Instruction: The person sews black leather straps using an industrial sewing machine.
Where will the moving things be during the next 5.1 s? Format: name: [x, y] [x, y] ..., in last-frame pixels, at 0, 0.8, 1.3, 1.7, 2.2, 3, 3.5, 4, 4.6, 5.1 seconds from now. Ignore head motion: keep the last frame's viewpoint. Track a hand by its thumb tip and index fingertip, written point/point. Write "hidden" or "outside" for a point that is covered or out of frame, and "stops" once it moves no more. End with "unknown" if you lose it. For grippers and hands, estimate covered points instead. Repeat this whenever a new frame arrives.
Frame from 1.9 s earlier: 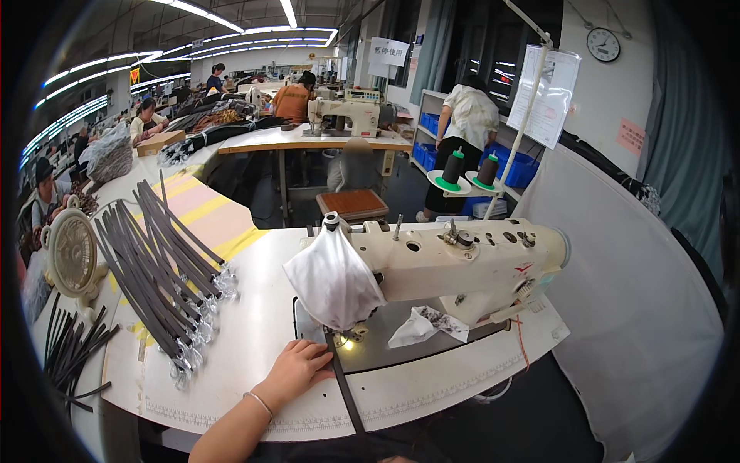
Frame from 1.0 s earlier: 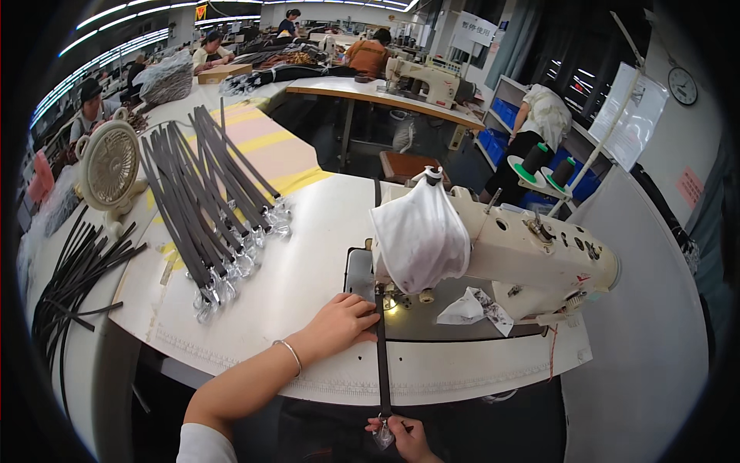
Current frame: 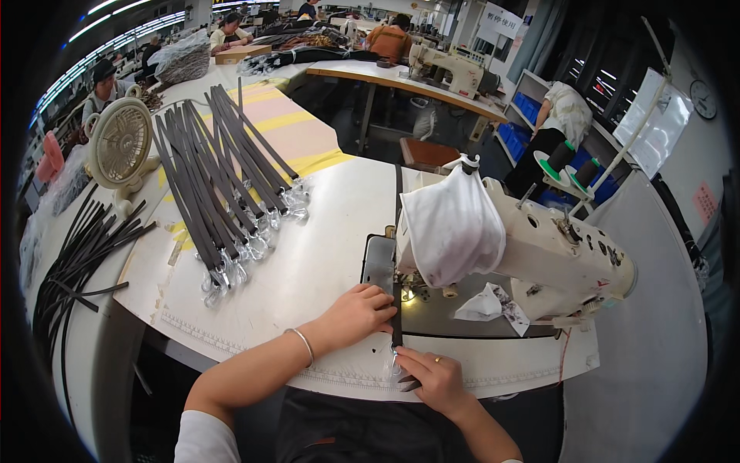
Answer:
black leather strap with wrapped clasps: [397, 295] [399, 287] [399, 284] stops
left hand: [387, 330]/[394, 311] [379, 311]/[393, 301] [391, 315]/[396, 300] [388, 312]/[398, 297] [387, 310]/[397, 293] stops
right hand: [412, 372]/[402, 358] [417, 335]/[408, 321] [573, 314]/[573, 304] [639, 272]/[644, 272] [637, 271]/[635, 274] [639, 279]/[636, 282] [638, 278]/[634, 283] [637, 265]/[638, 268] [628, 291]/[620, 290] [636, 272]/[632, 278]

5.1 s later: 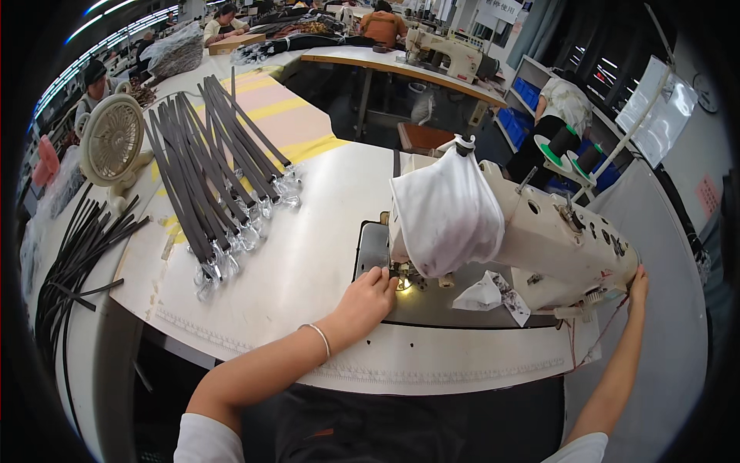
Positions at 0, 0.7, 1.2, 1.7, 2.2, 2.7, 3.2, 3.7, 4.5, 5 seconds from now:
black leather strap with wrapped clasps: [393, 270] [393, 268] [392, 269] [393, 270] [392, 269] [386, 238] [386, 190] [400, 166] hidden hidden
black leather strap with wrapped clasps: hidden hidden hidden hidden hidden hidden hidden [201, 154] [364, 349] [381, 343]
left hand: [382, 298]/[393, 278] [382, 297]/[392, 277] [382, 297]/[393, 278] [389, 295]/[391, 283] [384, 296]/[392, 278] [372, 278]/[380, 267] [371, 252]/[376, 238] [254, 236]/[257, 231] [333, 266]/[357, 250] [367, 307]/[378, 280]
right hand: [640, 263]/[635, 269] [639, 264]/[632, 272] [639, 276]/[635, 275] [624, 287]/[619, 285] [626, 285]/[619, 285] [642, 267]/[640, 269] [636, 271]/[631, 270] [528, 333]/[518, 334] [360, 435]/[356, 444] [489, 366]/[495, 354]

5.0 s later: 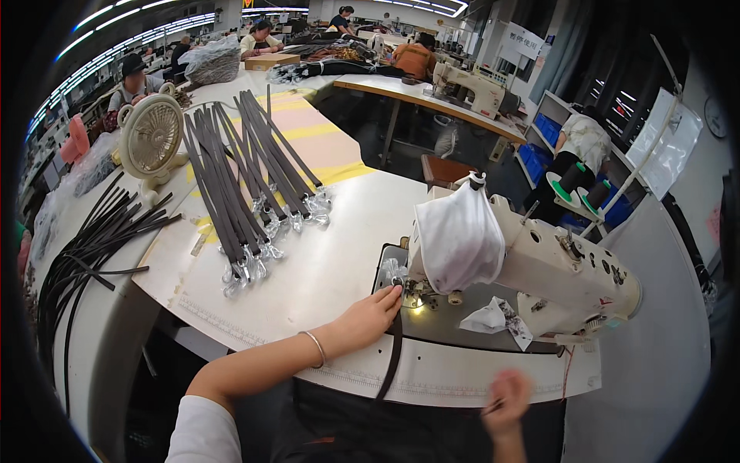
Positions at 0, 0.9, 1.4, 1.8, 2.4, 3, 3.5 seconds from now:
left hand: [385, 322]/[399, 299] [397, 321]/[413, 308] [398, 320]/[414, 305] [398, 321]/[414, 305] [398, 317]/[416, 301] [397, 320]/[413, 306] [398, 320]/[414, 308]
right hand: [493, 386]/[499, 375] [643, 280]/[644, 286] [635, 323]/[630, 321] [638, 315]/[633, 315] [641, 315]/[639, 314] [647, 291]/[646, 296] [644, 306]/[640, 310]

